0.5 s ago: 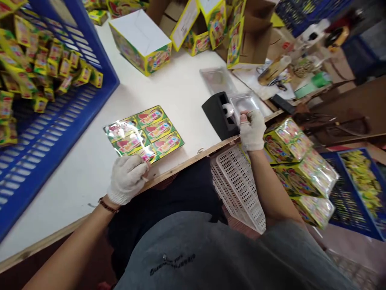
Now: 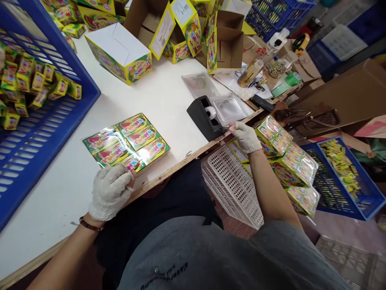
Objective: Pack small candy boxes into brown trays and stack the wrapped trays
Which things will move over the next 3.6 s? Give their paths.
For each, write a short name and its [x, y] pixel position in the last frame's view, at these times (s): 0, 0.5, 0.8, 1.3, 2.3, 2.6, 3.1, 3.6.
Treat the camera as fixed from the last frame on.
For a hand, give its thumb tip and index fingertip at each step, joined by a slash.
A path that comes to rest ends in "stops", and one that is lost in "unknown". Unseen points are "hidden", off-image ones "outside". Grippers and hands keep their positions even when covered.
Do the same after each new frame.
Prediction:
wrapped tray of candy boxes: [127, 145] [129, 147] [133, 150] [133, 150] [144, 150] [143, 149] [143, 141] [143, 136]
left hand: [132, 174]/[131, 184] [134, 176]/[134, 184] [135, 180]/[136, 181] [141, 182]/[141, 179] [139, 186]/[134, 174] [140, 185]/[142, 185] [139, 175]/[142, 178] [145, 167]/[141, 176]
right hand: [230, 130]/[232, 133] [210, 150]/[215, 155] [158, 176]/[161, 178] [145, 178]/[148, 179] [158, 167]/[147, 153] [162, 171]/[147, 172] [231, 122]/[226, 126] [230, 136]/[231, 140]

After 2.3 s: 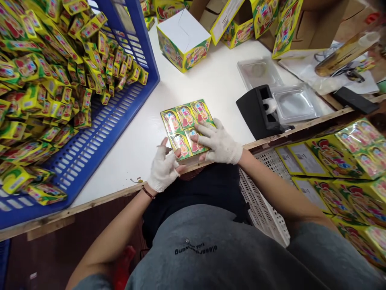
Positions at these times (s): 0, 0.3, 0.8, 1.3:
wrapped tray of candy boxes: [189, 130] [188, 130] [190, 122] [190, 117]
left hand: [180, 162]/[178, 150] [181, 161]/[182, 162] [182, 152]/[183, 156] [187, 146]/[183, 154]
right hand: [197, 149]/[190, 135] [200, 154]/[188, 152] [294, 114]/[285, 120] [288, 132]/[287, 138]

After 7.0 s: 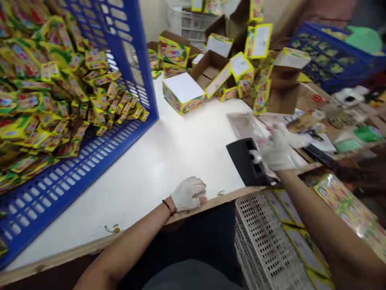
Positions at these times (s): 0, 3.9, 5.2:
left hand: [207, 199]/[204, 196] [101, 197]/[98, 195] [106, 134]/[110, 127]

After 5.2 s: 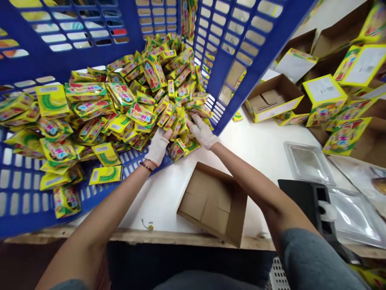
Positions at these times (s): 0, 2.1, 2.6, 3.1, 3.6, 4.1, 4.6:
small yellow-green candy box: hidden [149, 162] [217, 205] [206, 203] [193, 206] stops
small yellow-green candy box: hidden hidden [149, 177] [146, 164] [227, 230] [208, 196] [195, 199]
left hand: [171, 130]/[172, 124] [167, 169]/[163, 167] [201, 213]/[193, 187] [155, 168]/[142, 160] [209, 213]/[217, 196] [234, 253]/[210, 229] [213, 217]/[208, 203]
right hand: [186, 123]/[185, 114] [210, 209]/[207, 208] [222, 197]/[217, 195] [210, 200]/[208, 199] [223, 188]/[222, 184] [216, 187]/[210, 181] [221, 170]/[212, 167]

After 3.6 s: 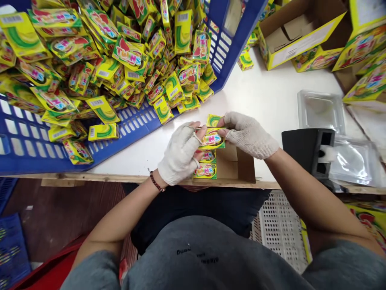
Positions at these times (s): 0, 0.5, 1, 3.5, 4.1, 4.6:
small yellow-green candy box: [211, 139] [202, 140] [189, 141] stops
small yellow-green candy box: [215, 121] [215, 121] [214, 118] [216, 171] stops
small yellow-green candy box: [163, 110] [163, 110] [163, 110] [208, 143] [210, 155] [215, 156]
small yellow-green candy box: hidden hidden hidden [158, 95] [156, 92] [165, 82]
left hand: [202, 152]/[210, 135] [225, 188]/[206, 174] [208, 164]/[205, 154] [197, 145]/[189, 126] [173, 115]/[165, 103] [161, 87]/[156, 92]
right hand: [218, 132]/[217, 130] [213, 139]/[208, 136] [218, 121]/[209, 120] [206, 138]/[202, 137] [207, 155]/[205, 149] [202, 133]/[200, 135]

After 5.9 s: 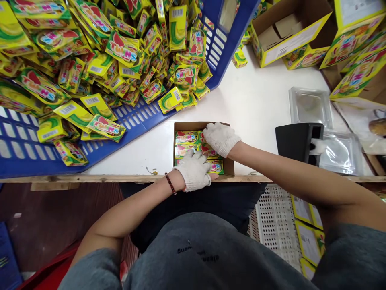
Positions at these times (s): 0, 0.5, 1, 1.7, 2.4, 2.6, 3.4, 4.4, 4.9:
small yellow-green candy box: [207, 137] [216, 135] [214, 136] [213, 138] [213, 138] [213, 138] [213, 138] hidden hidden
small yellow-green candy box: [171, 100] [171, 100] [171, 100] [171, 100] [171, 100] [178, 109] [190, 168] stops
small yellow-green candy box: hidden hidden hidden hidden hidden hidden [169, 140] [144, 146] [193, 148]
left hand: [214, 176]/[207, 169] [215, 155]/[219, 141] [218, 160]/[220, 140] [205, 124]/[206, 121] [170, 110]/[169, 105] [177, 117]/[178, 110] [169, 151]/[171, 131] [150, 157]/[140, 134] [170, 124]/[170, 107]
right hand: [210, 134]/[207, 135] [225, 123]/[220, 117] [226, 129]/[216, 125] [229, 128]/[220, 127] [195, 125]/[182, 115] [202, 126]/[189, 112] [195, 163]/[199, 167] [193, 135]/[188, 132] [201, 144]/[198, 143]

